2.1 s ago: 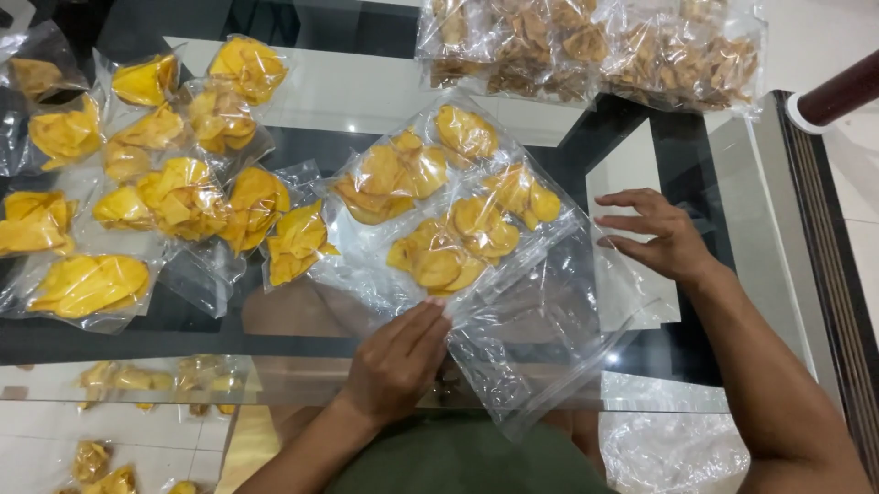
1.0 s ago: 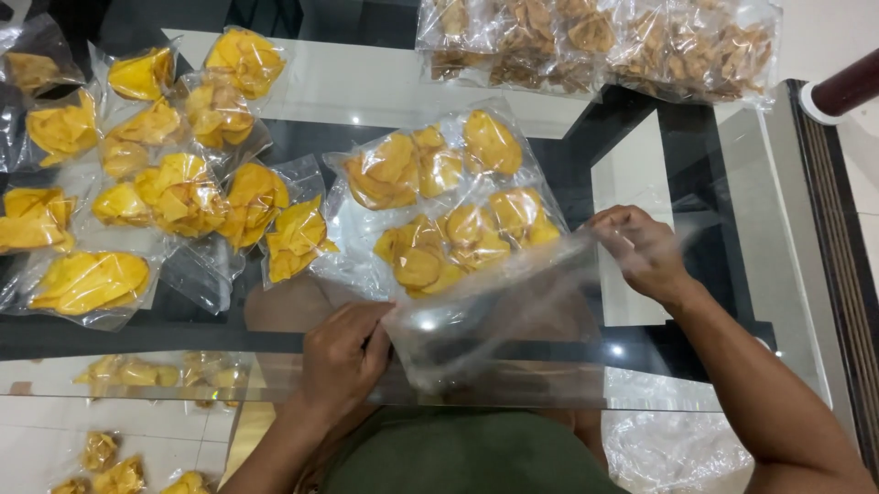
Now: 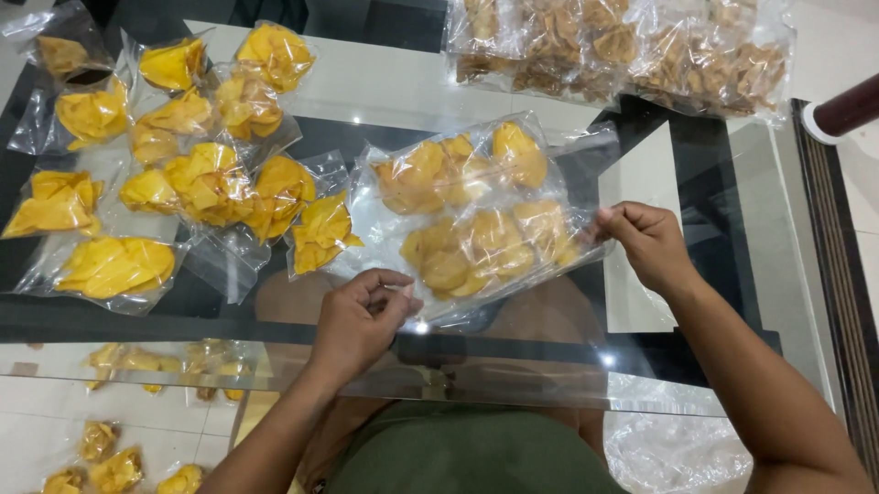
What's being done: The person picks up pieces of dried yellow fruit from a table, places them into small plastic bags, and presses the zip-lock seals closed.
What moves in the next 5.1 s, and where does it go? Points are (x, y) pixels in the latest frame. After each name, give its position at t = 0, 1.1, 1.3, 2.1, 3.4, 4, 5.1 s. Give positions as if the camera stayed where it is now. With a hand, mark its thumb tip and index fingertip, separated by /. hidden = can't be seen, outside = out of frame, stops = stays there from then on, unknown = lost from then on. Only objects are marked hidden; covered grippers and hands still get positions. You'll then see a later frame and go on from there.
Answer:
large clear bag of six yellow fruit packets: (474, 213) (472, 214) (475, 213) (483, 218) (545, 210) (526, 158) outside
left hand: (404, 293)/(410, 289) (402, 264)/(389, 274) (402, 262)/(383, 235) (400, 312)/(405, 249) (439, 134)/(442, 170) (428, 177)/(419, 148) (315, 2)/outside
right hand: (599, 208)/(589, 231) (575, 229)/(577, 221) (571, 224)/(581, 194) (580, 259)/(556, 211) (624, 143)/(615, 172) (617, 203)/(604, 167) (455, 36)/(448, 40)

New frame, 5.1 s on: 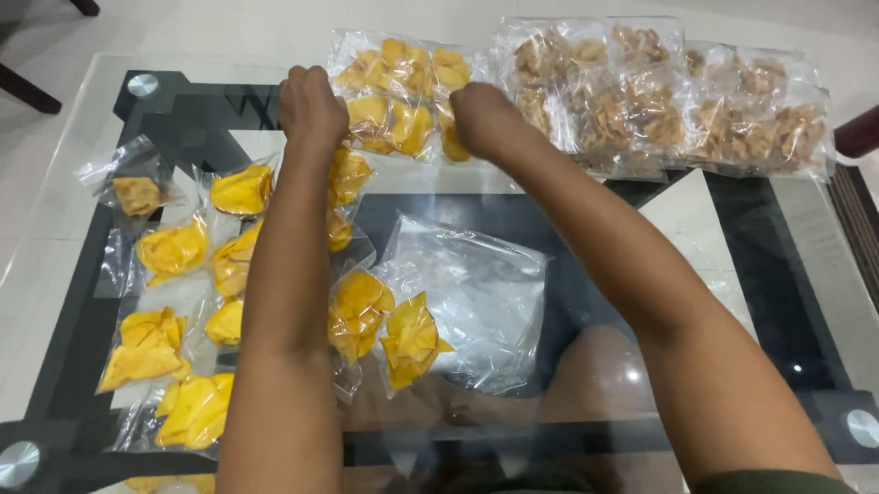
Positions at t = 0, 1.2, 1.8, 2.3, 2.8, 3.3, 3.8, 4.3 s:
large clear bag of six yellow fruit packets: (402, 96) (417, 147) stops
large clear plastic bag: hidden hidden hidden outside (597, 366) (575, 362) (571, 360) (648, 364)
left hand: (335, 101)/(326, 89) (469, 317)/(453, 268) (460, 317)/(443, 274) (491, 323)/(478, 279) (532, 317)/(499, 291) (499, 337)/(473, 275) (495, 333)/(469, 270) (537, 337)/(499, 270)

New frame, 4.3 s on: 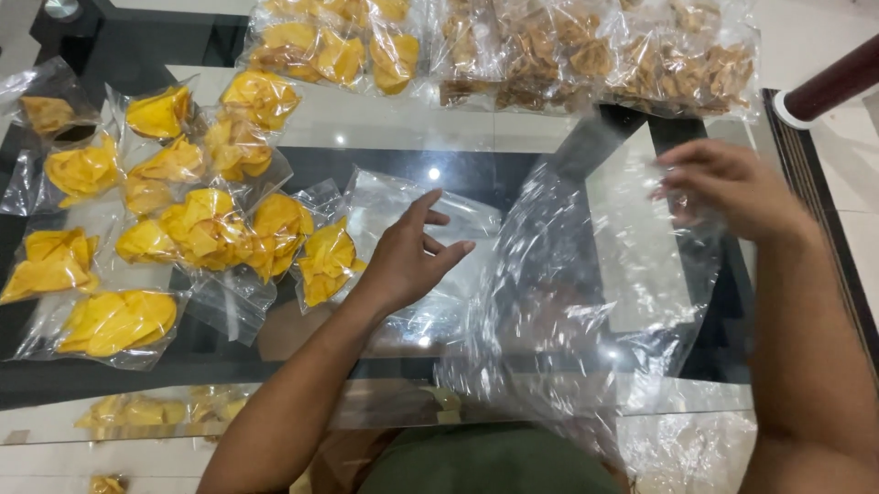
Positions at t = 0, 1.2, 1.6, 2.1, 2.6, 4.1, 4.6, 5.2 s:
large clear plastic bag: (584, 281) (535, 198) (534, 202) (500, 203) (482, 205) stops
small zip bag of yellow fruit: (328, 261) (328, 261) (340, 250) (306, 209) (470, 186) (491, 283) (489, 290) (491, 291)
left hand: (471, 245)/(438, 191) (271, 195)/(229, 165) (325, 267)/(338, 270) (276, 236)/(275, 243) (434, 200)/(436, 186) (482, 230)/(484, 218) (482, 220)/(484, 203) (470, 216)/(480, 197)
right hand: (676, 177)/(660, 167) (627, 207)/(628, 191) (650, 200)/(644, 197) (606, 195)/(605, 206) (573, 193)/(549, 183) (500, 233)/(500, 218) (506, 220)/(501, 198) (513, 215)/(505, 197)

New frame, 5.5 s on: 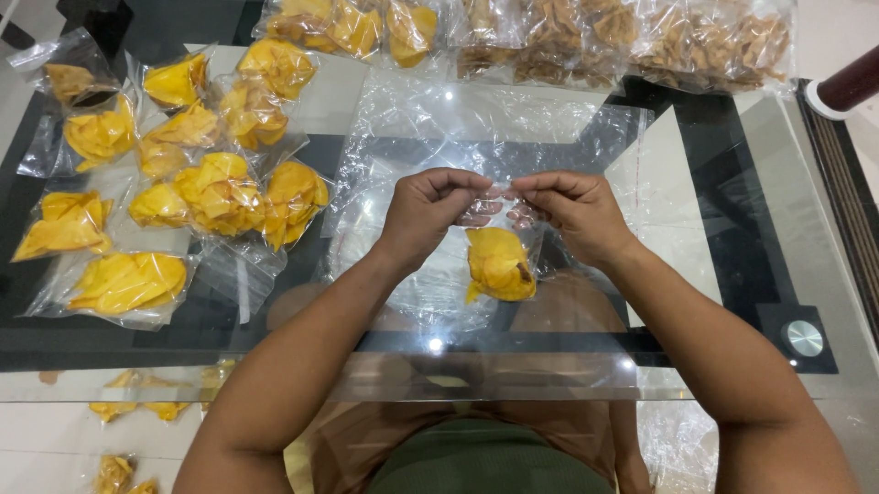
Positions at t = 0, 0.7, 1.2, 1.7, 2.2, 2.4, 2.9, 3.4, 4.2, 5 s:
small zip bag of yellow fruit: (500, 263) (497, 266) (500, 270) (504, 264) (497, 254) (501, 250) (501, 247) (495, 242) (493, 231) (474, 169)
left hand: (474, 192)/(488, 177) (482, 196)/(471, 186) (488, 204)/(482, 183) (485, 207)/(490, 188) (474, 198)/(488, 182) (473, 194)/(489, 180) (478, 194)/(486, 182) (479, 198)/(482, 171) (493, 198)/(489, 191) (516, 211)/(523, 206)
right hand: (525, 192)/(516, 178) (524, 202)/(508, 190) (514, 205)/(509, 188) (518, 202)/(512, 186) (523, 199)/(516, 181) (525, 198)/(518, 182) (528, 198)/(515, 185) (523, 193)/(514, 172) (521, 199)/(522, 189) (521, 195)/(507, 209)

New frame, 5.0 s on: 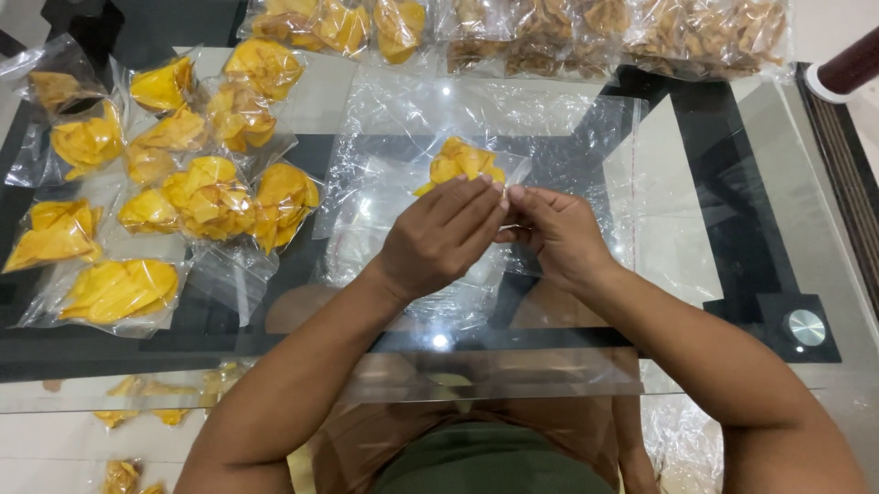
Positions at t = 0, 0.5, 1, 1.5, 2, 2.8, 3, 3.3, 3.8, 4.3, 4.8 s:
large clear plastic bag: (485, 176) (490, 174) (489, 175) (487, 175) (487, 177) (551, 243) (557, 247) (554, 247) (549, 241) stops
small zip bag of yellow fruit: (463, 167) (587, 88) (667, 132) (584, 191) (534, 206) (467, 167) (449, 143) (435, 139) (439, 146) (430, 143) (423, 141)
left hand: (506, 208)/(513, 204) (487, 205)/(468, 152) (477, 196)/(442, 149) (509, 226)/(480, 159) (521, 264)/(543, 224) (580, 326)/(612, 313) (578, 338)/(609, 323) (575, 334)/(607, 322) (452, 165)/(432, 110) (455, 182)/(442, 140) (454, 184)/(441, 143)
right hand: (513, 192)/(498, 206) (631, 110)/(621, 112) (700, 138)/(701, 142) (624, 187)/(620, 189) (577, 210)/(578, 176) (514, 204)/(504, 190) (505, 188)/(487, 165) (483, 171)/(470, 154) (473, 171)/(460, 168) (467, 174)/(454, 150) (465, 203)/(459, 184)

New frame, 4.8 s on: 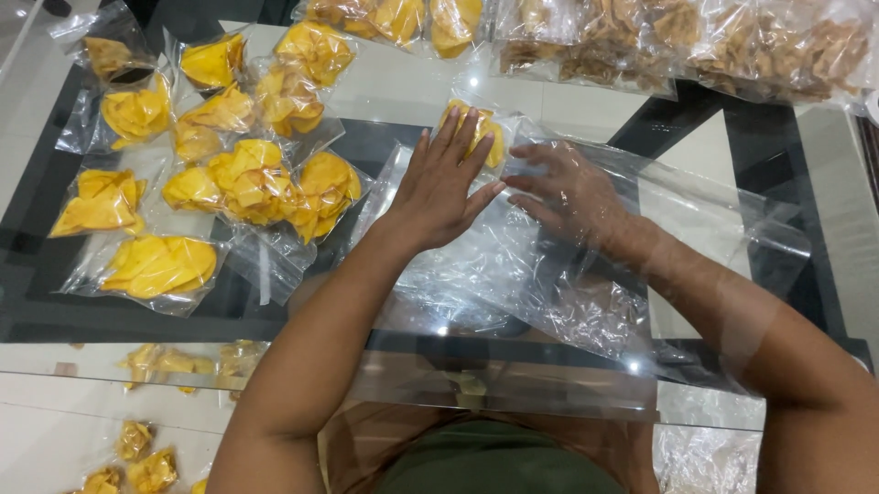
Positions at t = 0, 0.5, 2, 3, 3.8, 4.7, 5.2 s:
large clear plastic bag: (597, 247) (583, 237) (569, 226) stops
small zip bag of yellow fruit: (472, 134) (464, 124) (449, 119) stops
small zip bag of yellow fruit: (288, 100) (288, 100) (510, 163) (532, 262) (526, 283) stops
left hand: (502, 183)/(491, 138) (505, 193)/(488, 143) (459, 136)/(458, 126) (533, 214)/(535, 205) (522, 204)/(539, 189) (526, 209)/(520, 200) (520, 213)/(527, 192)
right hand: (511, 203)/(506, 183) (509, 220)/(496, 171) (773, 130)/(784, 114) (551, 213)/(553, 199) (555, 205)/(549, 186) (573, 216)/(556, 199) (560, 213)/(555, 195)

